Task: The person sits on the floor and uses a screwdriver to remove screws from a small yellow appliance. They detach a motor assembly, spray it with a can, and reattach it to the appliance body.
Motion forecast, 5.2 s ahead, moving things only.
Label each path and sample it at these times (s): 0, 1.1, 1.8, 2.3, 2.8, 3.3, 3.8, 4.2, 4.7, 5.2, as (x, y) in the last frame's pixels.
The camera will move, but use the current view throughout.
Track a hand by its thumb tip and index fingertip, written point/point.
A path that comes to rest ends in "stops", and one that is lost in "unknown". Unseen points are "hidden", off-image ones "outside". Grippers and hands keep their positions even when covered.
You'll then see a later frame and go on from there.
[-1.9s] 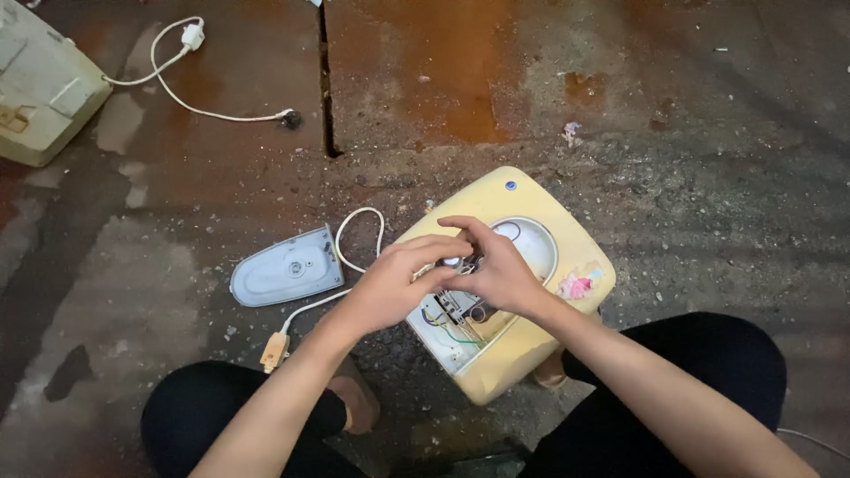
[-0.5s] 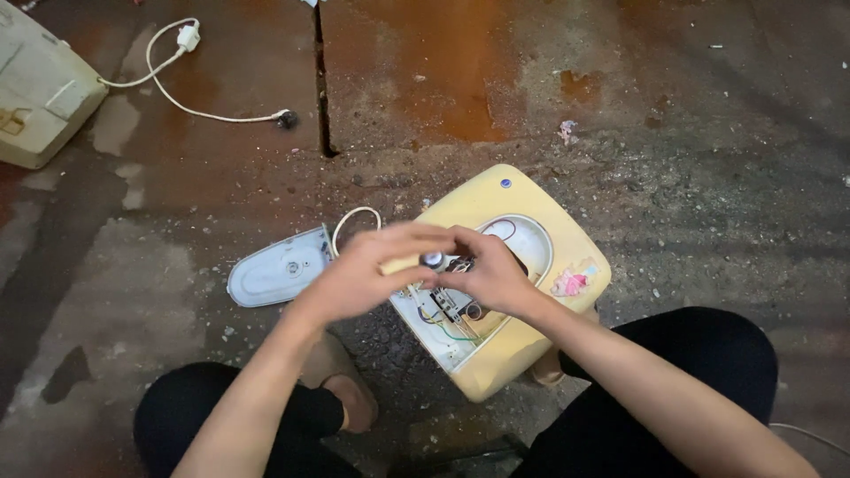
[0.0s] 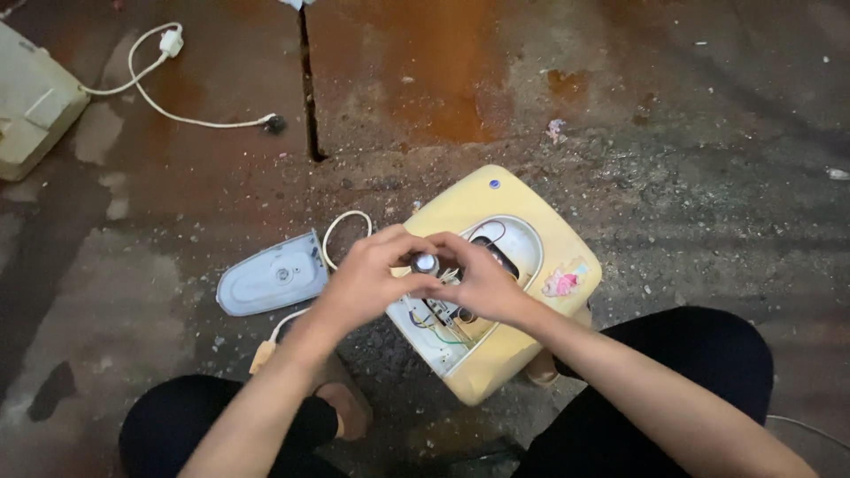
grey and blue screwdriver: (426, 266) (431, 269) (444, 270) (431, 267) (422, 270) (434, 275) (435, 284) (423, 282) (430, 279) (446, 266)
left hand: (439, 293)/(434, 257) (458, 283)/(439, 257) (453, 276)/(470, 256) (452, 280)/(452, 252) (436, 284)/(453, 252) (426, 288)/(452, 261) (449, 305)/(447, 272) (450, 291)/(442, 265) (459, 292)/(446, 258) (449, 281)/(443, 251)
right hand: (417, 296)/(414, 249) (427, 280)/(430, 254) (429, 287)/(428, 265) (426, 289)/(426, 260) (423, 292)/(419, 258) (428, 298)/(431, 233) (432, 312)/(422, 288) (430, 307)/(419, 287) (438, 303)/(423, 283) (433, 302)/(435, 291)

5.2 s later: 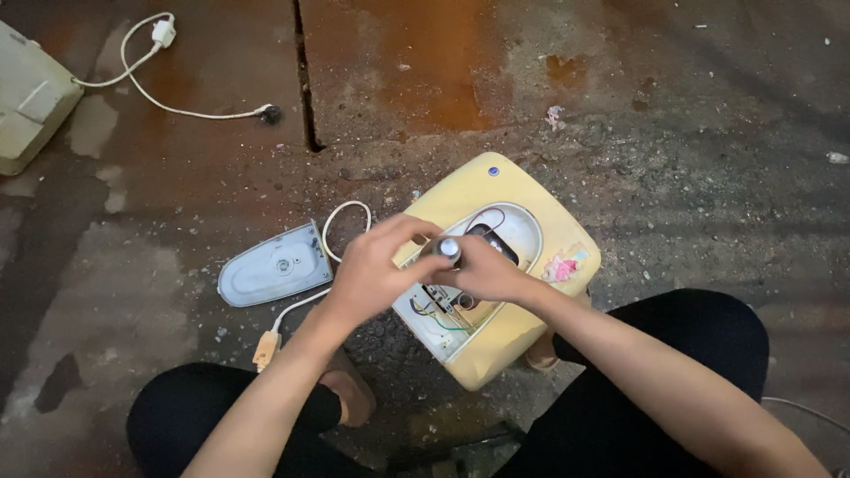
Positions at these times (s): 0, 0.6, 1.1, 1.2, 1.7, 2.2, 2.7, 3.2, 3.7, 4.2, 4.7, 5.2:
grey and blue screwdriver: (445, 250) (485, 207) (537, 176) (538, 174) (537, 174) (539, 173) (534, 174) (534, 176) (534, 177) (534, 178) (524, 186) (480, 207)
left hand: (448, 264)/(441, 235) (420, 282)/(422, 279) (425, 278)/(418, 277) (427, 281)/(419, 277) (432, 283)/(419, 280) (424, 285)/(435, 281) (423, 283)/(435, 282) (423, 292)/(439, 280) (416, 295)/(436, 278) (431, 276)/(433, 276) (288, 226)/(304, 231) (256, 199)/(268, 198)
right hand: (432, 286)/(434, 275) (464, 223)/(464, 206) (508, 180)/(517, 170) (507, 178)/(516, 168) (508, 179)/(517, 168) (509, 176)/(519, 167) (507, 178)/(516, 168) (507, 181)/(516, 169) (508, 182)/(516, 172) (507, 182)/(516, 174) (494, 190)/(509, 180) (451, 227)/(467, 204)

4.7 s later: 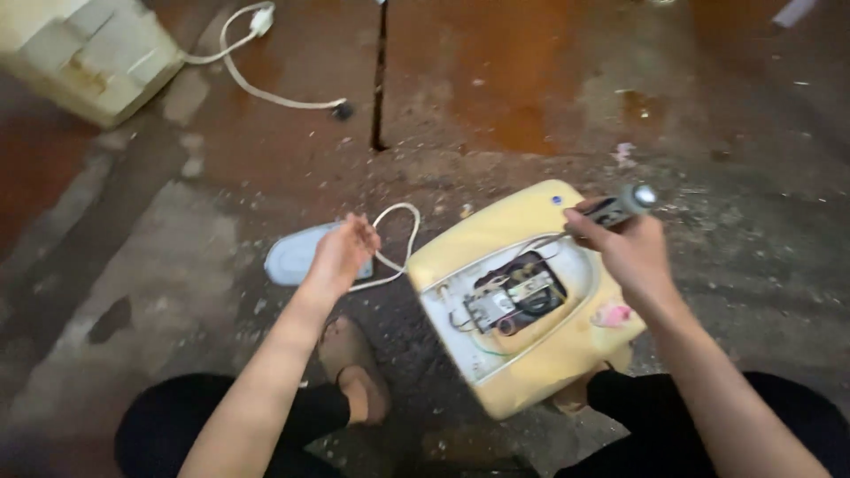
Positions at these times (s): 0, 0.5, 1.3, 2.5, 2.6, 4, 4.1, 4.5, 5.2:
grey and blue screwdriver: (596, 218) (547, 230) (512, 296) (519, 310) (513, 292) (522, 296) (532, 305) (524, 292) (532, 289)
left hand: (349, 213)/(363, 221) (331, 183)/(339, 184) (500, 319)/(488, 321) (513, 316)/(548, 299) (527, 311)/(523, 284) (561, 332)/(559, 284) (527, 312)/(567, 294) (531, 308)/(554, 296) (540, 310)/(571, 283)
right hand: (564, 216)/(580, 209) (514, 245)/(533, 225) (483, 314)/(513, 287) (510, 337)/(504, 317) (506, 331)/(501, 305) (508, 325)/(505, 304) (515, 324)/(498, 301) (518, 320)/(500, 289) (517, 316)/(510, 306)

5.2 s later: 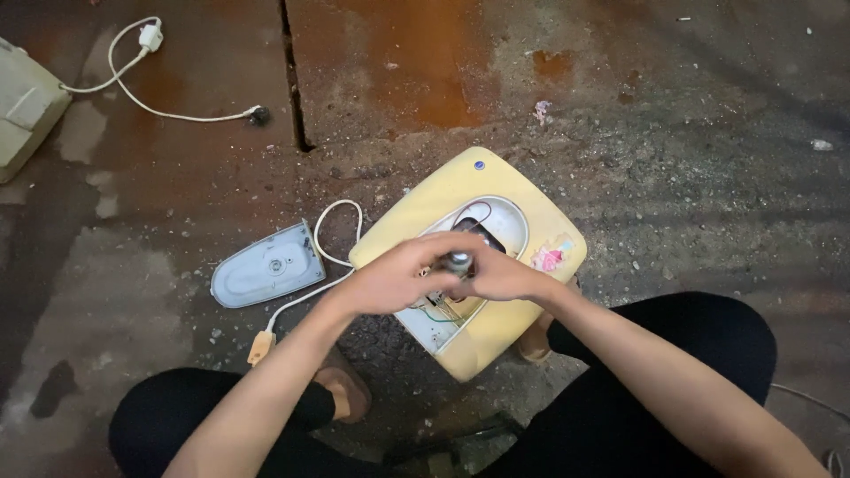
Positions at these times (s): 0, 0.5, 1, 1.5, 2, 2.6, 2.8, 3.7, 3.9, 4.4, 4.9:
grey and blue screwdriver: (457, 264) (449, 258) (454, 260) (441, 266) (444, 265) (444, 268) (446, 273) (451, 284) (442, 278) (441, 276) (456, 282)
left hand: (464, 282)/(489, 250) (470, 280)/(454, 246) (472, 277)/(482, 246) (449, 286)/(462, 259) (467, 277)/(457, 248) (467, 292)/(451, 255) (468, 293)/(479, 253) (453, 298)/(473, 284) (474, 295)/(455, 256) (470, 293)/(470, 261) (436, 248)/(434, 250)
right hand: (452, 293)/(443, 285) (442, 294)/(448, 292) (443, 282)/(439, 266) (445, 296)/(435, 284) (452, 302)/(445, 297) (447, 303)/(435, 288) (455, 305)/(445, 281) (445, 310)/(436, 296) (438, 307)/(435, 292) (440, 308)/(436, 285) (449, 310)/(440, 301)

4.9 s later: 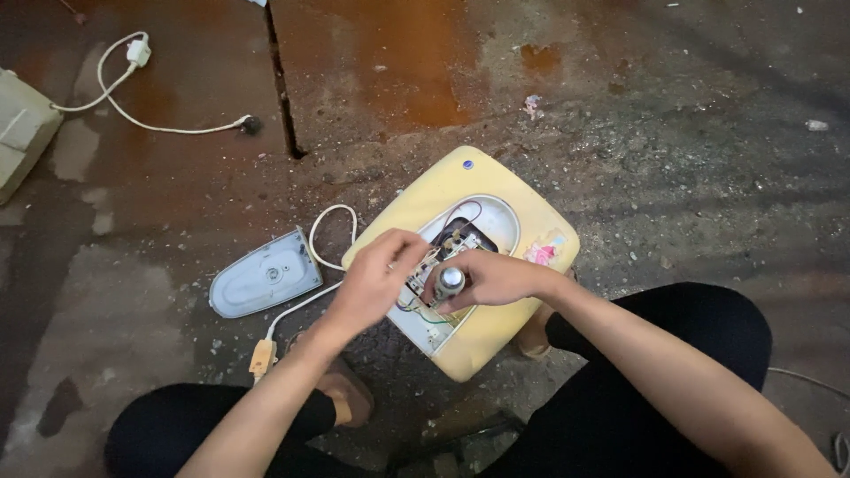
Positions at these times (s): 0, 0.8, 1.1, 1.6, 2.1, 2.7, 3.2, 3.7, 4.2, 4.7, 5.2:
grey and blue screwdriver: (448, 283) (496, 203) (497, 199) (499, 192) (495, 197) (510, 206) (509, 203) (512, 201) (519, 235) (519, 297) (494, 291)
metal motor assembly with wires: (424, 279) (424, 279) (424, 279) (424, 279) (424, 279) (441, 280) (441, 283) (433, 278) (435, 280) (446, 278) (458, 284)
left hand: (426, 250)/(425, 252) (418, 253)/(451, 246) (432, 266)/(454, 254) (300, 235)/(314, 230) (197, 223)/(216, 221) (445, 299)/(431, 276) (444, 303)/(426, 285) (430, 296)/(418, 270) (438, 293)/(423, 273) (462, 287)/(440, 274) (438, 269)/(438, 277)
right hand: (442, 311)/(433, 302) (490, 198)/(479, 190) (501, 182)/(490, 183) (502, 178)/(494, 183) (491, 187)/(488, 190) (500, 225)/(511, 211) (500, 220)/(510, 205) (496, 216)/(510, 202) (501, 229)/(505, 237) (498, 283)/(499, 282) (467, 281)/(483, 278)

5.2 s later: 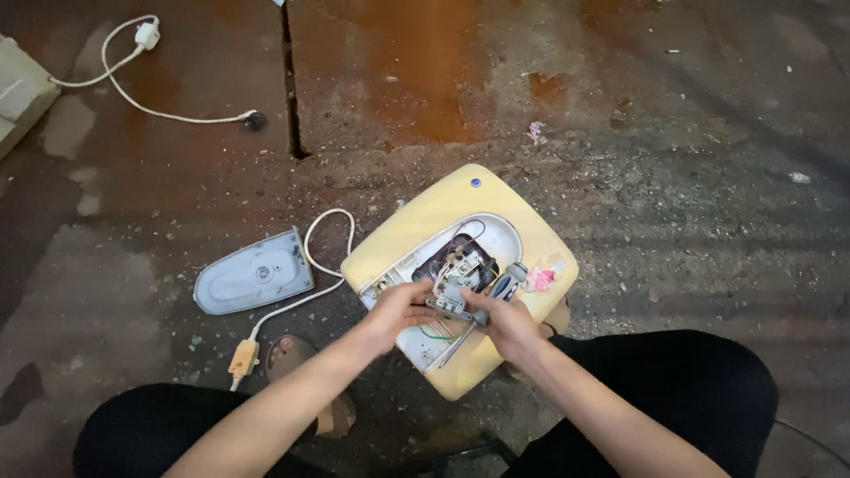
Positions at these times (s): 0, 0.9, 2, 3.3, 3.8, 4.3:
grey and blue screwdriver: (486, 307) (481, 319) (481, 317) (523, 278) (514, 268) (508, 263)
metal motor assembly with wires: (453, 297) (451, 302) (454, 301) (430, 288) stops
left hand: (432, 280)/(431, 288) (434, 287)/(430, 292) (436, 297)/(426, 297) (316, 328)/(345, 376) (89, 183)/(104, 168) (264, 316)/(279, 291)
right hand: (461, 294)/(476, 293) (441, 298)/(472, 296) (442, 299)/(470, 297) (522, 256)/(516, 258) (514, 245)/(506, 246) (502, 238)/(503, 245)

